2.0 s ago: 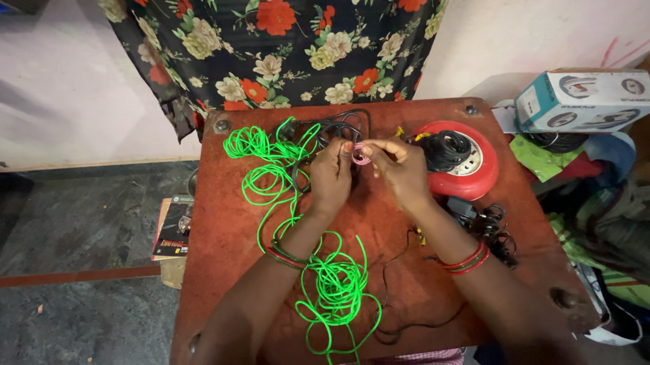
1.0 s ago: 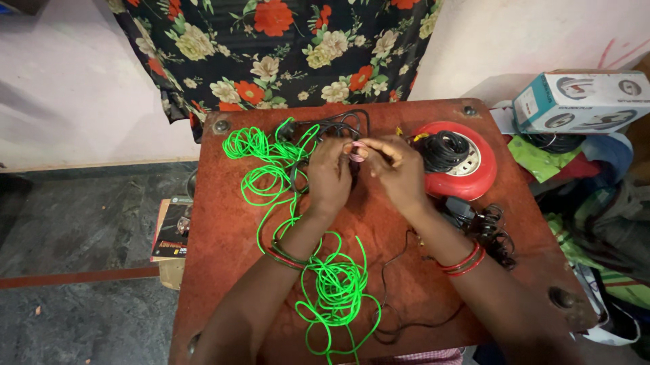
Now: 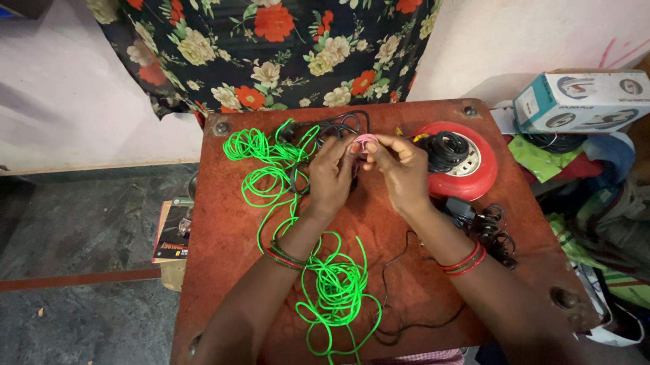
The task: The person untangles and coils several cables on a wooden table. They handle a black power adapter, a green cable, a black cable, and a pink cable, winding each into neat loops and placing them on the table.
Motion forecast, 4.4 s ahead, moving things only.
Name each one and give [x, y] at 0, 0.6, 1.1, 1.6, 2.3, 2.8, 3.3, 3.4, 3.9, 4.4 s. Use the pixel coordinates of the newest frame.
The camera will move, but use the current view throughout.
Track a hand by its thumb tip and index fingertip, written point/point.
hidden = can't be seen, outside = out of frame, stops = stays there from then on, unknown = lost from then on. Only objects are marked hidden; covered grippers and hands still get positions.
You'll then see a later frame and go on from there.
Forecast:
left hand: [354, 146]/[356, 135] [353, 146]/[354, 136] [348, 144]/[350, 134] [353, 145]/[355, 134] [344, 144]/[347, 137] [348, 145]/[353, 135] [342, 141]/[346, 145] [342, 141]/[346, 146] [343, 142]/[348, 138] [346, 149]/[349, 140]
right hand: [372, 144]/[366, 137] [369, 144]/[366, 136] [362, 150]/[362, 141] [372, 142]/[369, 139] [357, 155]/[359, 150] [358, 153]/[357, 151] [352, 162]/[356, 161] [351, 162]/[356, 161] [363, 150]/[362, 144] [364, 155]/[362, 150]

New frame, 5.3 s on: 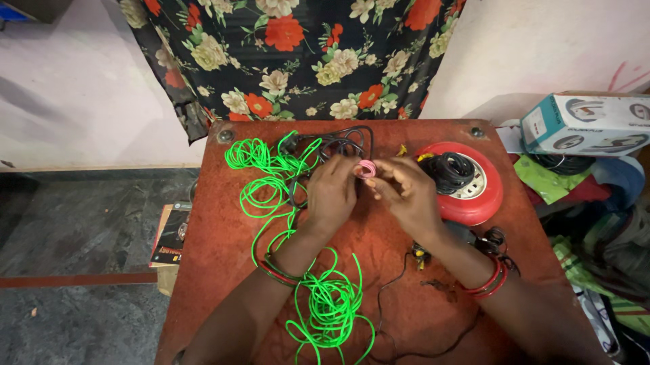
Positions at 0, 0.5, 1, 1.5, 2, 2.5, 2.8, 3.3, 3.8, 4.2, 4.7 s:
pink cable: [367, 169] [372, 168] [375, 172] [374, 175] [372, 172] [381, 173] [375, 178] [379, 177] [391, 167] [386, 171] [386, 167]
left hand: [352, 173]/[357, 160] [361, 169]/[361, 162] [366, 171]/[370, 164] [365, 172]/[366, 167] [366, 171]/[367, 168] [369, 177]/[369, 167] [365, 175]/[364, 168] [361, 171]/[365, 164] [357, 169]/[358, 161] [370, 179]/[369, 162] [373, 171]/[371, 159]
right hand: [372, 182]/[372, 166] [378, 176]/[376, 170] [383, 177]/[381, 171] [381, 179]/[379, 171] [378, 184]/[375, 172] [389, 175]/[386, 168] [378, 188]/[376, 179] [384, 179]/[381, 174] [400, 169]/[394, 161] [393, 173]/[390, 167] [391, 174]/[388, 168]

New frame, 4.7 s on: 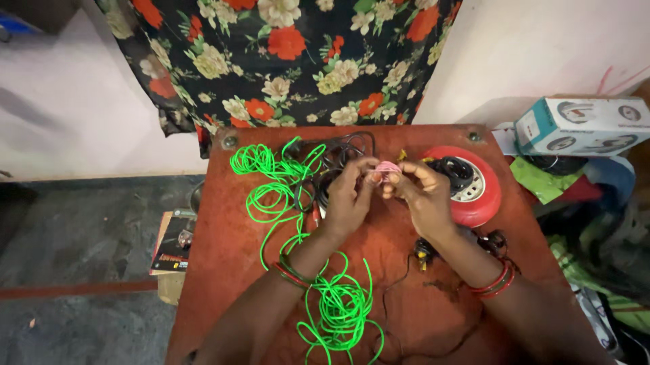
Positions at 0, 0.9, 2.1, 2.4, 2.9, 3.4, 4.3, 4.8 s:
left hand: [374, 174]/[372, 162] [376, 180]/[381, 166] [371, 180]/[371, 168] [383, 180]/[381, 155] [377, 175]/[381, 161] [365, 178]/[374, 166] stops
right hand: [391, 177]/[388, 171] [398, 173]/[396, 172] [401, 171]/[399, 170] [398, 175]/[398, 171] [390, 178]/[390, 177] [387, 181]/[385, 173] [387, 177]/[384, 170] [378, 185]/[378, 172]

